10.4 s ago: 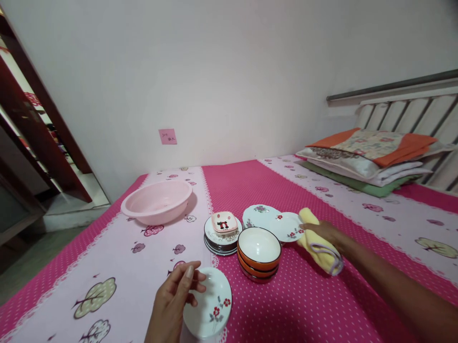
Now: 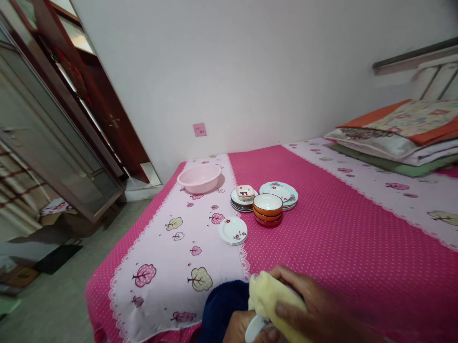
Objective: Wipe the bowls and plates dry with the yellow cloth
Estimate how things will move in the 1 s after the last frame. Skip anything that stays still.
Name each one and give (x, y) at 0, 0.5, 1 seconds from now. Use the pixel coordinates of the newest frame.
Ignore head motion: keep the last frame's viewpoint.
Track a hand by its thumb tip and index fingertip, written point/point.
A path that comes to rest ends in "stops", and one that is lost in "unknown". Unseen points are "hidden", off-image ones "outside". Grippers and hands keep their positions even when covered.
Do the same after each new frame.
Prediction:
yellow cloth: (276, 300) (280, 292) (284, 300)
small white plate with red flowers: hidden (255, 312) (250, 298)
right hand: (276, 299)/(269, 292) (271, 290)/(266, 278) (267, 290)/(261, 288)

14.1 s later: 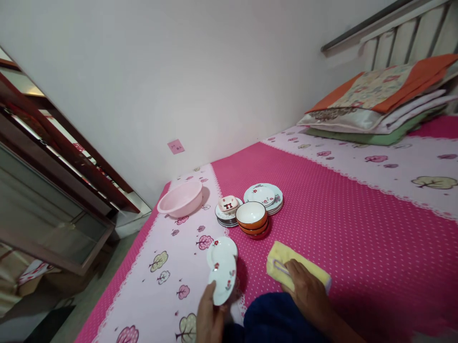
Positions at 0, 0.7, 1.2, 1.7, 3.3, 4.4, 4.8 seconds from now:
yellow cloth: (295, 267) (298, 264) (290, 261) (246, 270) (236, 249) (253, 271) (250, 255)
small white plate with red flowers: (223, 278) (242, 267) (229, 263) (226, 265) hidden (226, 268) (229, 269)
left hand: (214, 278)/(214, 275) (230, 266)/(234, 256) (213, 263)/(221, 251) (216, 261)/(230, 253) unknown
right hand: (286, 279)/(282, 272) (289, 269)/(288, 261) (291, 265)/(290, 256) (242, 294)/(228, 282) (231, 264)/(217, 256) (242, 283)/(232, 283) (243, 266)/(233, 259)

